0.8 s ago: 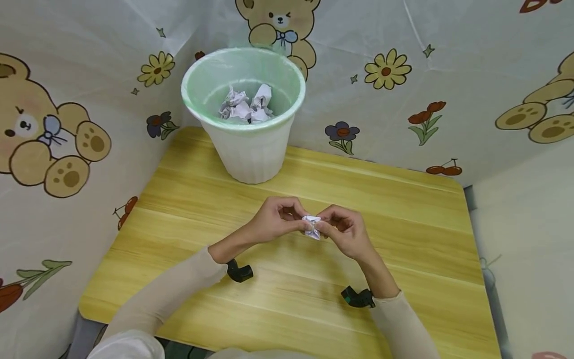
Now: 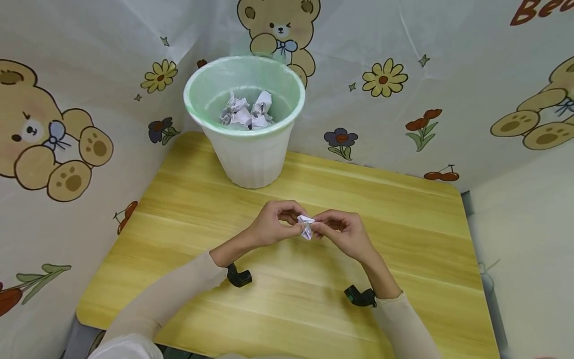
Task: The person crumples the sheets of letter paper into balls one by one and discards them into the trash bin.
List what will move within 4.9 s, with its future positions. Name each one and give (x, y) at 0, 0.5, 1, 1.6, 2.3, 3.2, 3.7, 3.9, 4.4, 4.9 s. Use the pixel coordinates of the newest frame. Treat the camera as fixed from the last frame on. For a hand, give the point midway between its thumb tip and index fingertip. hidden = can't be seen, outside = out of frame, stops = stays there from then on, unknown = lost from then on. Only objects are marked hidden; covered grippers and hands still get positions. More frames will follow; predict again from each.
crumpled white paper ball: (306, 226) (297, 225) (297, 226) (299, 230) (294, 233) (293, 224) (277, 188) (267, 170) (258, 112) (259, 97)
left hand: (309, 224) (301, 222) (300, 224) (302, 228) (298, 231) (296, 221) (280, 186) (269, 168) (260, 110) (262, 92)
right hand: (318, 226) (327, 199) (329, 153) (321, 93) (297, 84) stops

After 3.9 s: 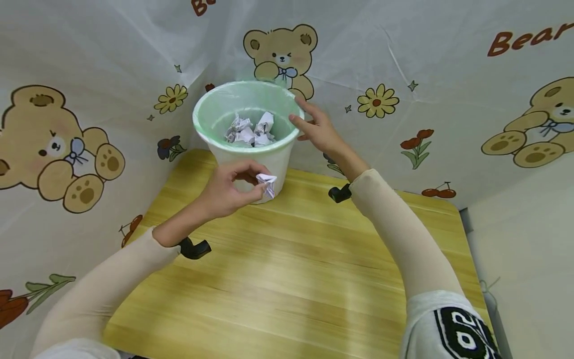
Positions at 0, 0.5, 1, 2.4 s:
crumpled white paper ball: (267, 184) (260, 132) (262, 118) hidden
left hand: (270, 182) (262, 129) (264, 113) (264, 115)

